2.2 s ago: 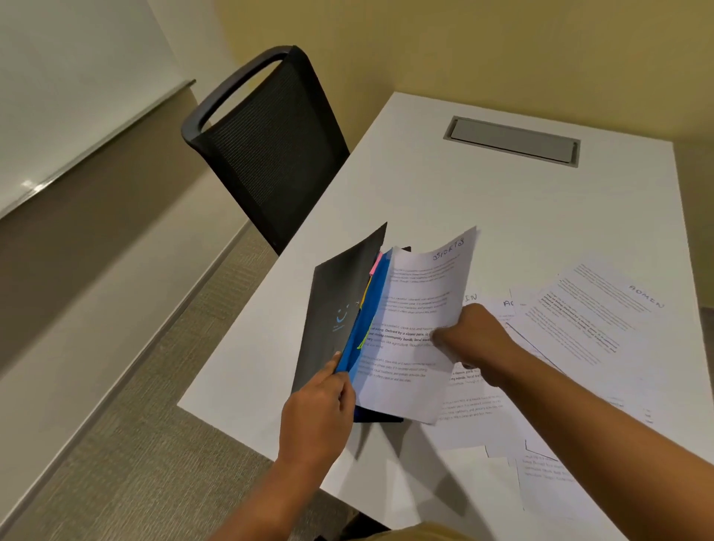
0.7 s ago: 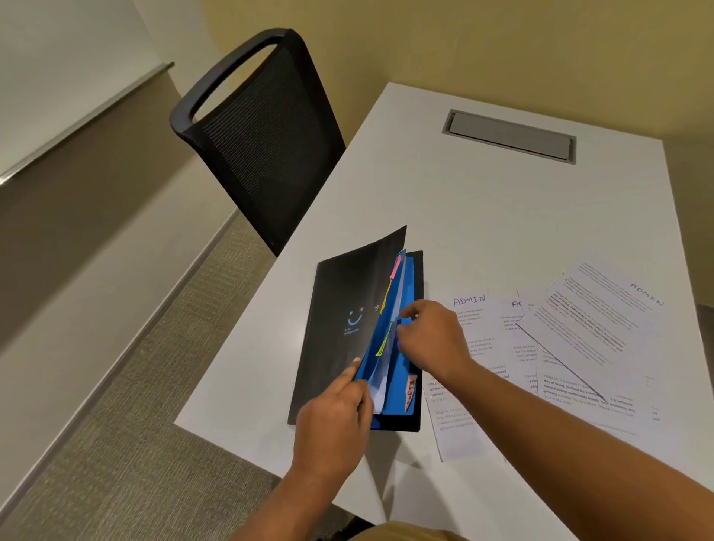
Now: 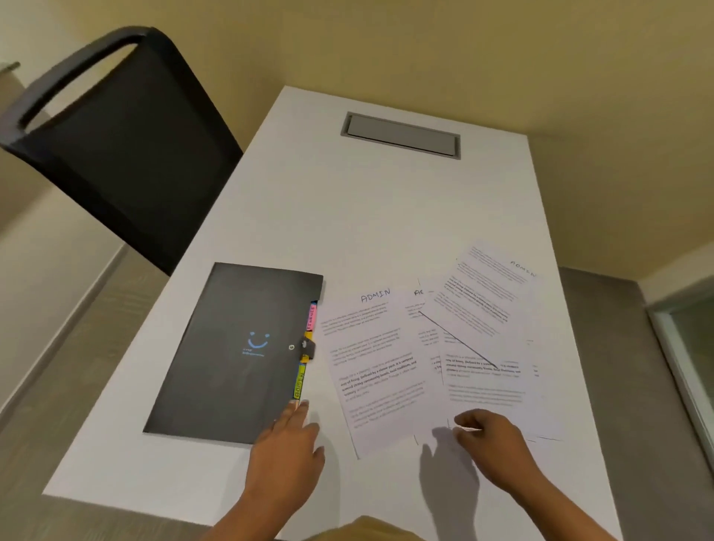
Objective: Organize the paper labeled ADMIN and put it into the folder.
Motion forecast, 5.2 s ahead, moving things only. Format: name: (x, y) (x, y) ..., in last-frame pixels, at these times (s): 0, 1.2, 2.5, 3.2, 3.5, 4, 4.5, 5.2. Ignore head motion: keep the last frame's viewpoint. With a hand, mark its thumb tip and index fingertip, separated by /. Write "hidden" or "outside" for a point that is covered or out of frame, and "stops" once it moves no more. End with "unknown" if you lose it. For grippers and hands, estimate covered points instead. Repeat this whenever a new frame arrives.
white sheet labeled ADMIN: (376, 368) (390, 354) (386, 324) (366, 350) (405, 376) (460, 417) (505, 409) (493, 408)
white sheet labeled ADMIN: (482, 296) (492, 295) (483, 289) (427, 365) (454, 381) (541, 398) (585, 410) (579, 405)
white sheet labeled ADMIN: (424, 340) (424, 340) (424, 340) (418, 340) (416, 340) (411, 340) (414, 370) (416, 368)
left hand: (328, 436)/(324, 413) (371, 387)/(356, 388) (339, 350)/(336, 347) (351, 393)/(355, 388) (382, 421)/(386, 418) (415, 361)/(394, 358) (437, 305)/(399, 292) (438, 312)/(405, 288)
right hand: (455, 432)/(453, 422) (514, 346)/(519, 353) (490, 335)/(492, 337) (468, 428)/(459, 417) (497, 409)/(484, 401) (569, 438)/(562, 430) (612, 456)/(601, 446) (603, 451)/(600, 441)

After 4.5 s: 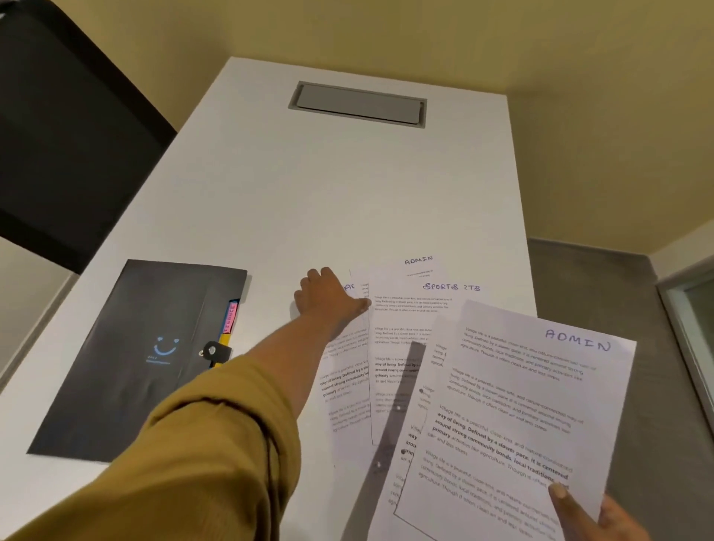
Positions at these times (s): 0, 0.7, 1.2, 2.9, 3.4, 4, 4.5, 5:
white sheet labeled ADMIN: (413, 429) (402, 430) (390, 428) (385, 405) hidden hidden hidden hidden
white sheet labeled ADMIN: (513, 429) (510, 423) (488, 418) (449, 300) hidden hidden hidden hidden
white sheet labeled ADMIN: (344, 374) (350, 371) (337, 371) (131, 289) (227, 332) (205, 354) (190, 359) (244, 391)
white sheet labeled ADMIN: (402, 271) (403, 271) (401, 267) (193, 201) (341, 371) hidden hidden (326, 430)
left hand: (369, 300)/(330, 285) (375, 306)/(341, 280) (360, 287)/(353, 279) (196, 84)/(221, 93) (282, 142)/(287, 153) (280, 150)/(280, 160) (281, 109)/(296, 102) (276, 227)/(251, 172)
right hand: (541, 488)/(532, 473) (536, 478)/(534, 466) (517, 457)/(513, 449) (469, 326)/(464, 321) unknown

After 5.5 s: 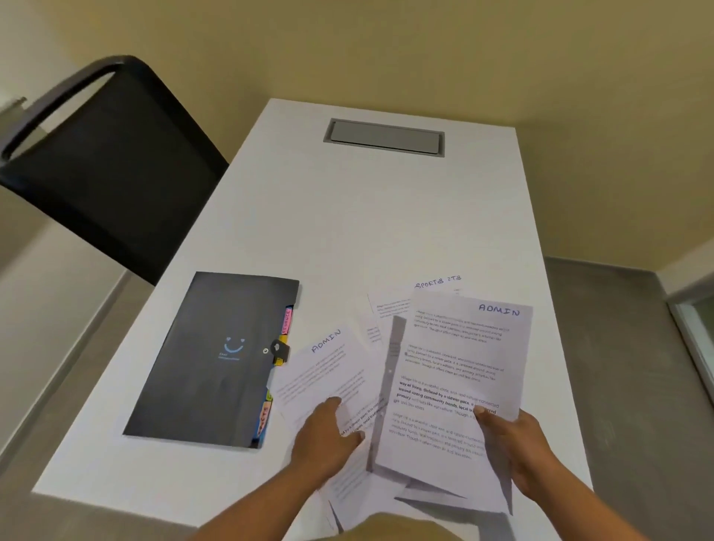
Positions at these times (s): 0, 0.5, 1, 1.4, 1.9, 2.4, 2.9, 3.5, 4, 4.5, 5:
white sheet labeled ADMIN: hidden hidden hidden hidden hidden hidden hidden hidden (472, 402) (472, 402) (381, 417)
white sheet labeled ADMIN: (332, 396) (335, 412) (336, 409) (337, 407) (342, 423) (348, 382) (344, 383) (331, 404) (309, 430) hidden hidden
white sheet labeled ADMIN: (455, 390) (442, 429) (431, 432) (425, 433) (444, 423) (464, 373) (443, 368) (438, 365) (381, 419) (378, 436) (489, 397)
left hand: (366, 427)/(343, 394) (335, 431)/(291, 444) (328, 429)/(292, 428) (318, 420)/(312, 418) (302, 426)/(302, 421) (311, 377)/(313, 368) (346, 373)/(343, 355) (332, 391)/(318, 373) (329, 405)/(329, 388) (341, 394)/(352, 392) (375, 415)/(343, 380)
right hand: (476, 411)/(475, 404) (474, 435)/(470, 431) (469, 445)/(459, 442) (465, 444)/(453, 438) (472, 432)/(469, 425) (482, 393)/(482, 381) (468, 383)/(464, 373) (472, 386)/(463, 373) (409, 412)/(410, 395) (410, 421)/(402, 407) (523, 403)/(519, 402)

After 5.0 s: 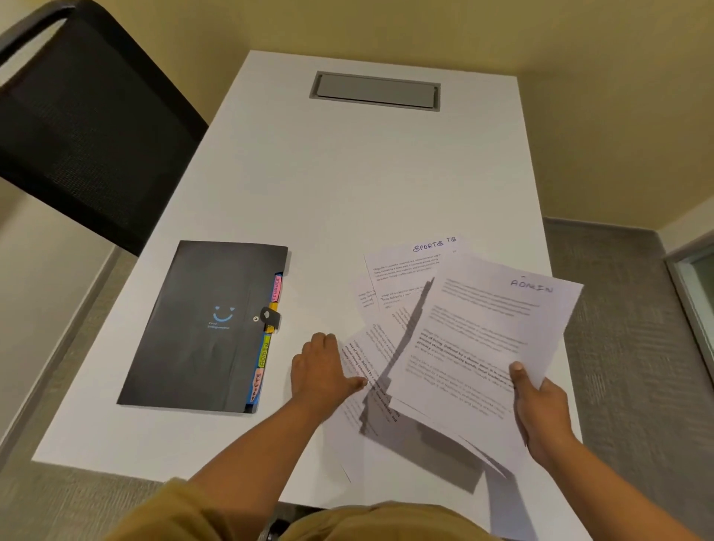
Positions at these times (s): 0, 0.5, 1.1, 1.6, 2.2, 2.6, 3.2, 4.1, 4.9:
white sheet labeled ADMIN: (374, 379) (359, 368) (400, 284) (406, 315) (419, 339) (464, 345) (408, 345) (444, 317) (377, 328)
white sheet labeled ADMIN: hidden hidden hidden hidden (309, 344) (317, 365) (308, 401) hidden hidden
white sheet labeled ADMIN: (482, 357) (485, 366) (498, 274) hidden hidden hidden hidden hidden hidden
left hand: (367, 378)/(336, 345) (324, 345)/(319, 363) (318, 299)/(337, 302) (329, 296)/(336, 293) (304, 309)/(318, 309) (285, 332)/(294, 324) (317, 341)/(330, 334) (337, 341)/(356, 324) (336, 314)/(335, 298)
right hand: (516, 361)/(513, 361) (522, 369)/(521, 364) (466, 330)/(459, 346) (463, 320)/(480, 334) (446, 335)/(446, 327) (487, 351)/(487, 346) (441, 333)/(432, 324) (424, 331)/(430, 312) (400, 334)/(403, 309)

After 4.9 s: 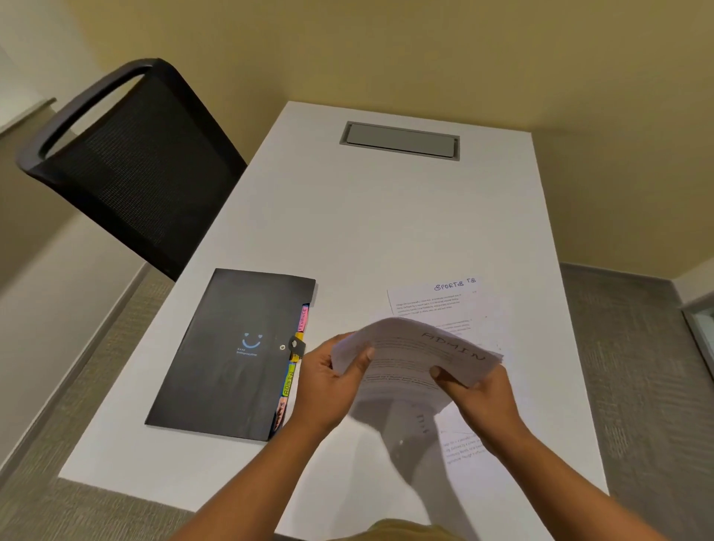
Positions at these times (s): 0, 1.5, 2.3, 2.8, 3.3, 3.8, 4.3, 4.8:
black expanding folder with smiley: (234, 351) (234, 351) (223, 340) (222, 339) (222, 335) (226, 343) stops
white sheet labeled ADMIN: (407, 363) (379, 388) (360, 385) (380, 374) (373, 353) (376, 365) (389, 371) (381, 365)
left hand: (372, 346)/(373, 332) (273, 418)/(248, 371) (255, 409)/(235, 367) (227, 427)/(242, 373) (210, 404)/(223, 350) (236, 424)/(234, 372) (232, 427)/(241, 383) (223, 417)/(235, 371)
right hand: (430, 369)/(435, 346) (406, 394)/(402, 396) (391, 386)/(388, 385) (410, 376)/(409, 373) (401, 352)/(399, 349) (402, 360)/(401, 358) (416, 368)/(415, 366) (408, 361)/(407, 358)

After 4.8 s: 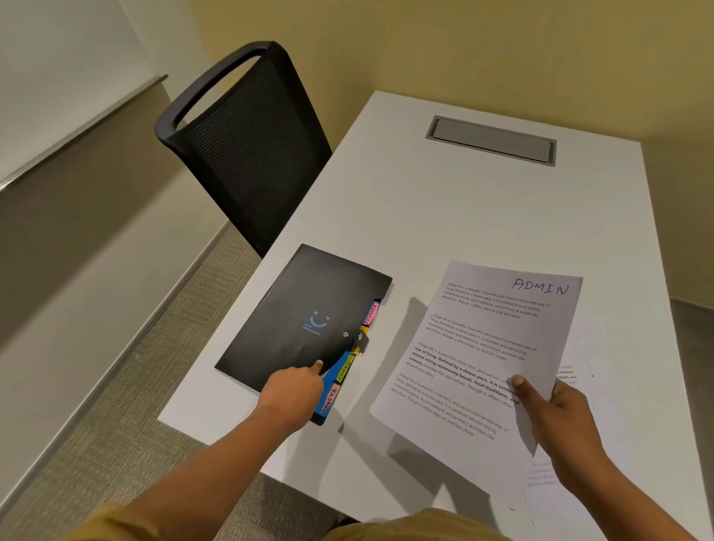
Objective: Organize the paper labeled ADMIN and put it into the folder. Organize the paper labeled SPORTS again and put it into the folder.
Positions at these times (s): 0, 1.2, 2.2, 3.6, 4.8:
black expanding folder with smiley: (307, 326) (338, 335) (358, 347) (369, 342) (354, 339)
white sheet labeled ADMIN: (482, 374) (422, 340) (393, 386) (403, 361) hidden
left hand: (309, 395)/(321, 353) (341, 414)/(332, 423) (368, 426)/(358, 431) (390, 420)/(385, 412) (495, 419)/(471, 384)
right hand: (516, 375)/(513, 372) (456, 328)/(454, 330) (402, 343)/(411, 323) (407, 374)/(406, 364) (599, 445)/(600, 406)

